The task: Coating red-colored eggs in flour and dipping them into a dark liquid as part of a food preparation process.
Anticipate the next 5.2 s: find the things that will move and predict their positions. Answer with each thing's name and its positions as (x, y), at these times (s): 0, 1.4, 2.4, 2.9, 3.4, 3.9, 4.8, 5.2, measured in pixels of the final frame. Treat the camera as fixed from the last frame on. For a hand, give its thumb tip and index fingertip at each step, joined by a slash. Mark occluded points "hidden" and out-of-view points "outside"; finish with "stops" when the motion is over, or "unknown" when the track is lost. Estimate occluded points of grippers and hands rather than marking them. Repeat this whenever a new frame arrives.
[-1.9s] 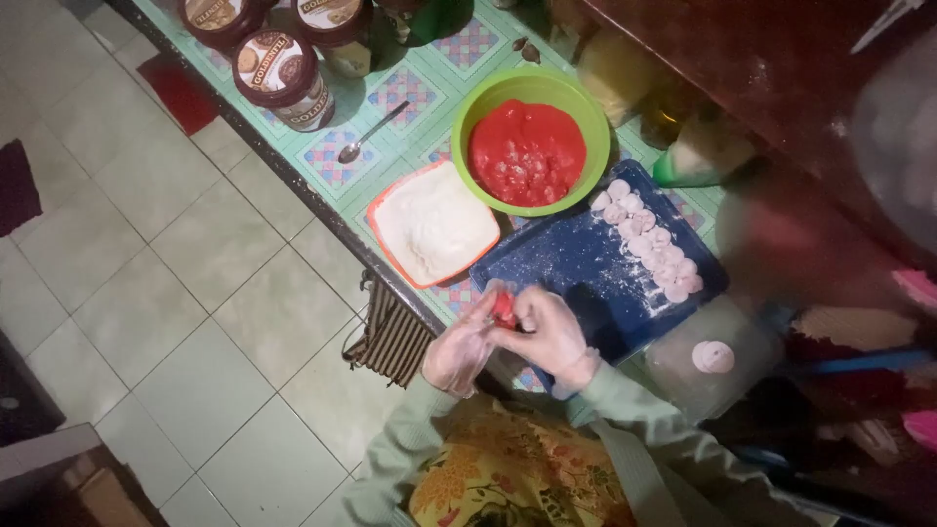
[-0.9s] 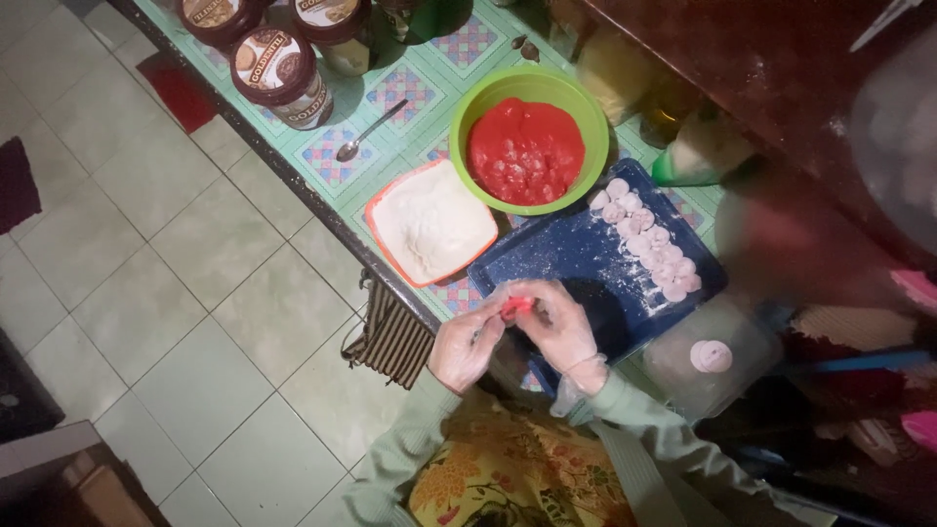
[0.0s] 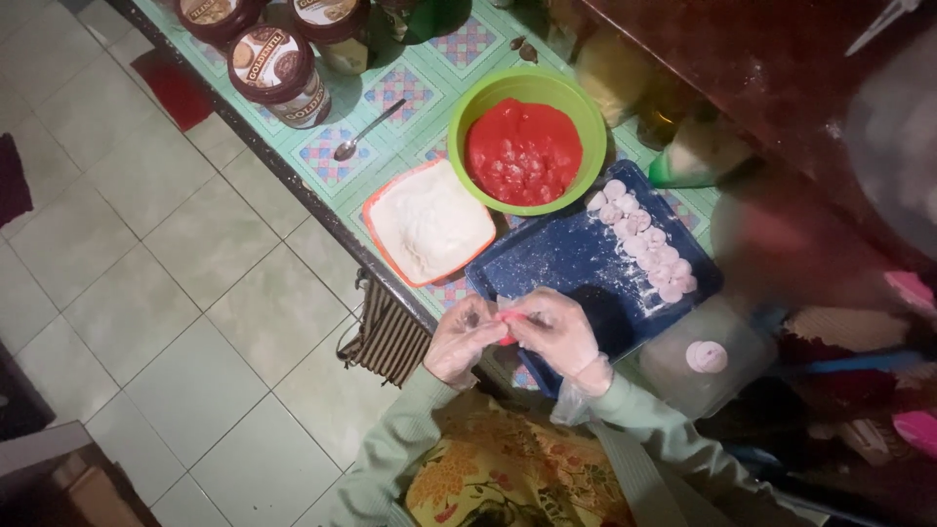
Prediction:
small red dough ball: (507, 325) (507, 317) (442, 228) (447, 235) (453, 243) (432, 225) (542, 240) (653, 291)
left hand: (510, 326)/(493, 324) (490, 292)/(486, 290) (413, 304)/(365, 272) (399, 306)/(348, 280) (393, 306)/(346, 279) (392, 313)/(348, 288) (413, 300)/(369, 269) (428, 297)/(390, 264)
right hand: (502, 322)/(504, 310) (509, 303)/(503, 301) (447, 205)/(441, 196) (430, 233)/(390, 225) (459, 233)/(464, 256) (443, 236)/(429, 228) (527, 250)/(534, 233) (638, 299)/(650, 279)

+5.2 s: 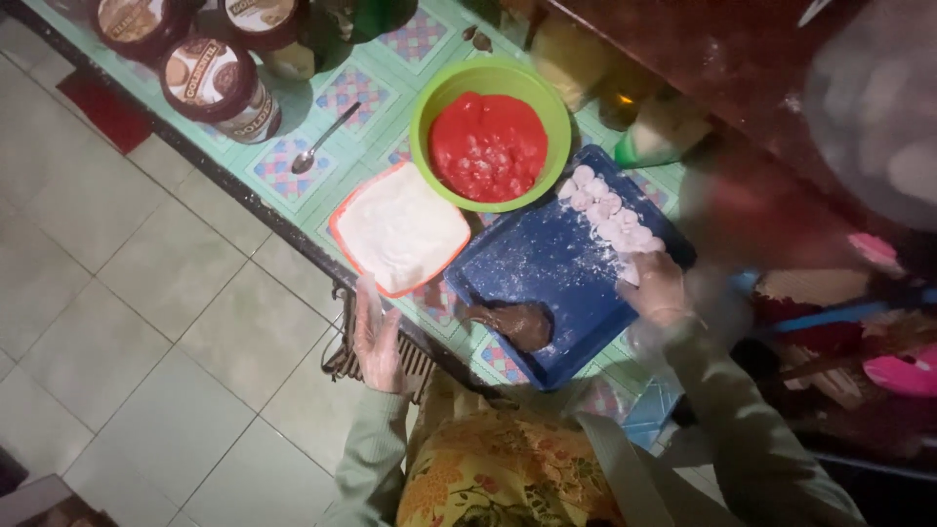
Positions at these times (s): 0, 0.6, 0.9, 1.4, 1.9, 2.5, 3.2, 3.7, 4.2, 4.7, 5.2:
chocolate-filled piping bag: (515, 322) (515, 322) (515, 322) (515, 322) (515, 322) (515, 322) (515, 322) (515, 322) (501, 317) (502, 304) (496, 293)
left hand: (406, 309)/(361, 280) (402, 312)/(356, 284) (374, 331)/(334, 305) (387, 325)/(346, 304) (387, 326)/(350, 303) (388, 323)/(356, 301) (394, 329)/(360, 304) (370, 342)/(353, 315) (425, 319)/(402, 291) (419, 305)/(393, 287) (398, 307)/(373, 295)
right hand: (616, 283)/(626, 261) (530, 167)/(517, 157) (498, 157)/(490, 135) (428, 244)/(419, 236) (586, 193)/(591, 188) (644, 246)/(636, 237) (609, 208)/(608, 198) (592, 247)/(594, 242) (493, 338)/(500, 305) (497, 315)/(508, 299) (484, 308)/(498, 294)

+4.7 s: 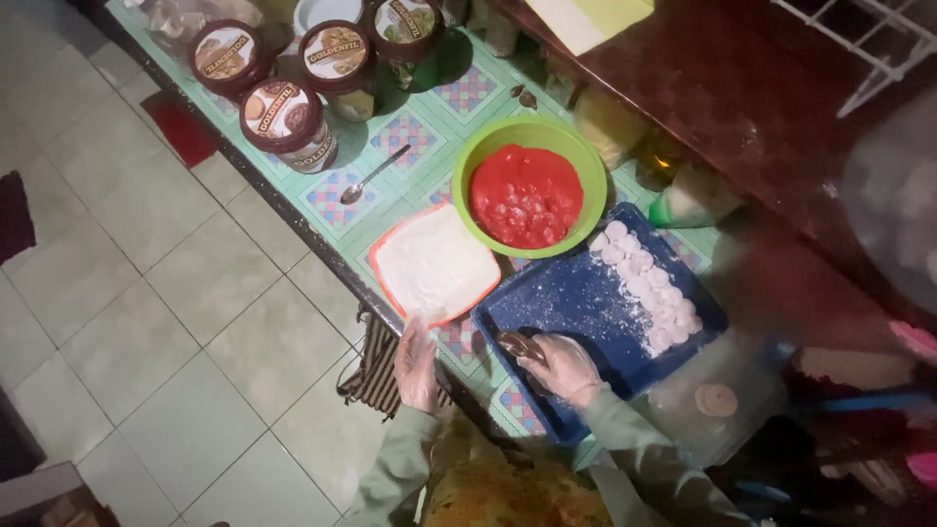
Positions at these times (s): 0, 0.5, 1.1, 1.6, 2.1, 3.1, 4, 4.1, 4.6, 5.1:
chocolate-filled piping bag: (524, 350) (519, 337) (518, 339) (470, 291) (467, 237) outside hidden hidden hidden hidden
Goldenfil chocolate spread tub: (296, 132) (296, 132) (296, 132) (296, 132) (296, 132) (296, 132) (296, 132) (296, 140) (303, 152) (315, 220)
round brown Goldenfil lid: (280, 113) (280, 113) (280, 113) (280, 113) (280, 113) (280, 113) (280, 113) (282, 117) (287, 128) (300, 207)
left hand: (443, 343)/(421, 322) (424, 343)/(401, 328) (412, 312)/(400, 302) (476, 314)/(483, 305) (461, 229)/(462, 244) outside (231, 63)/(199, 75) (246, 97)/(216, 115) (276, 139)/(278, 137) (280, 223)/(288, 208)
right hand: (519, 362)/(531, 347) (507, 354)/(522, 341) (503, 353)/(524, 346) (463, 293)/(469, 284) (457, 252)/(468, 221) (466, 201)/(495, 169) (460, 235)/(466, 216) (457, 241)/(463, 222) (473, 273)/(486, 270) (468, 265)/(489, 272)

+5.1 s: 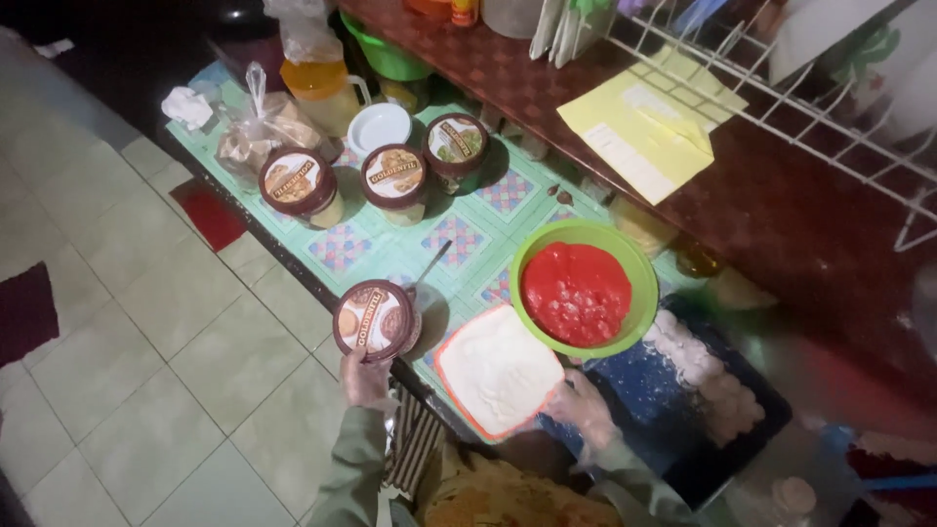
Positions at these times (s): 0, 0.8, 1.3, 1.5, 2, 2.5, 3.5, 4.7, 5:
Goldenfil chocolate spread tub: (381, 326) (400, 334) (396, 325) (393, 327) (455, 379) (610, 437) (610, 433) (611, 434) (616, 441)
round brown Goldenfil lid: (373, 319) (391, 327) (387, 317) (383, 321) (452, 376) (616, 435) (616, 432) (617, 434) (623, 441)
metal spoon: (430, 265) (429, 266) (451, 267) (462, 264) (669, 340) (673, 449) (637, 473) (641, 476) (648, 466)
left hand: (367, 347)/(369, 326) (378, 354)/(379, 333) (371, 343)/(374, 320) (366, 344)/(363, 337) (427, 400)/(428, 380) (601, 434)/(586, 429) (633, 398)/(613, 385) (641, 402)/(622, 388) (645, 412)/(634, 398)
right hand: (547, 376)/(560, 375) (455, 262)/(431, 258) (454, 253)/(471, 253) (477, 262)/(481, 256) (678, 363)/(679, 362) (695, 479)/(681, 476) (664, 499)/(657, 515) (667, 502)/(658, 511) (670, 483)/(660, 492)

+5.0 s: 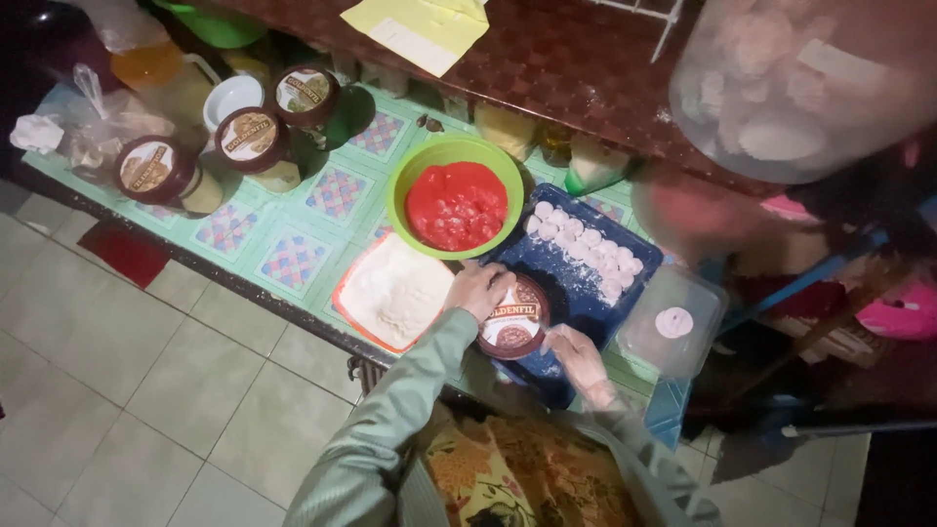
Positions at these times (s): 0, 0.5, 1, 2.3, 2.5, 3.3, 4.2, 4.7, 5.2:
round brown Goldenfil lid: (512, 316) (509, 314) (511, 320) (505, 322) (512, 323) (508, 322) (333, 240) stops
metal spoon: (546, 335) (550, 343) (559, 332) (550, 318) (561, 316) hidden (557, 311) (542, 306) (542, 306)
left hand: (509, 277)/(504, 272) (484, 279)/(479, 279) (487, 285)/(481, 280) (497, 279)/(497, 283) (506, 279)/(502, 282) (485, 305)/(485, 298) (358, 258)/(343, 235) (488, 260)/(486, 254) (523, 278)/(523, 273)
right hand: (546, 332)/(542, 343) (553, 346)/(551, 360) (562, 339)/(555, 346) (547, 320)/(557, 337) (556, 320)/(572, 332) (526, 316)/(538, 303) (586, 292)/(565, 291) (519, 219)/(520, 202) (490, 168)/(484, 168)

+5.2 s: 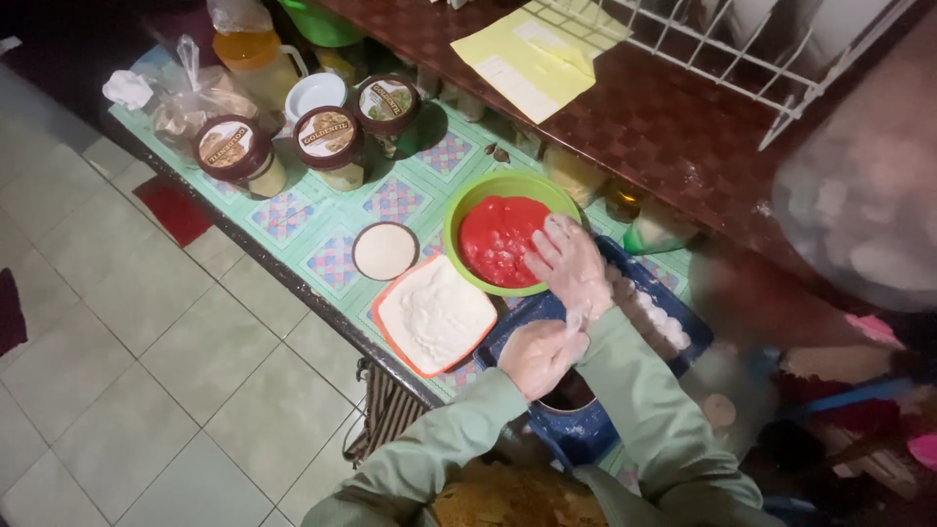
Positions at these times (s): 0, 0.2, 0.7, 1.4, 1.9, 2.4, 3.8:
red dough piece: hidden hidden hidden hidden hidden (525, 258) (533, 351)
left hand: (578, 336)/(576, 330) (574, 327)/(565, 312) (583, 310)/(578, 296) (569, 304)/(560, 302) (533, 292)/(521, 286) (533, 291)/(524, 290) (536, 343)/(535, 334)
right hand: (563, 215)/(554, 213) (539, 226)/(557, 206) (531, 231)/(555, 215) (545, 217)/(546, 210) (513, 241)/(513, 244) (516, 269)/(515, 262) (542, 346)/(550, 342)

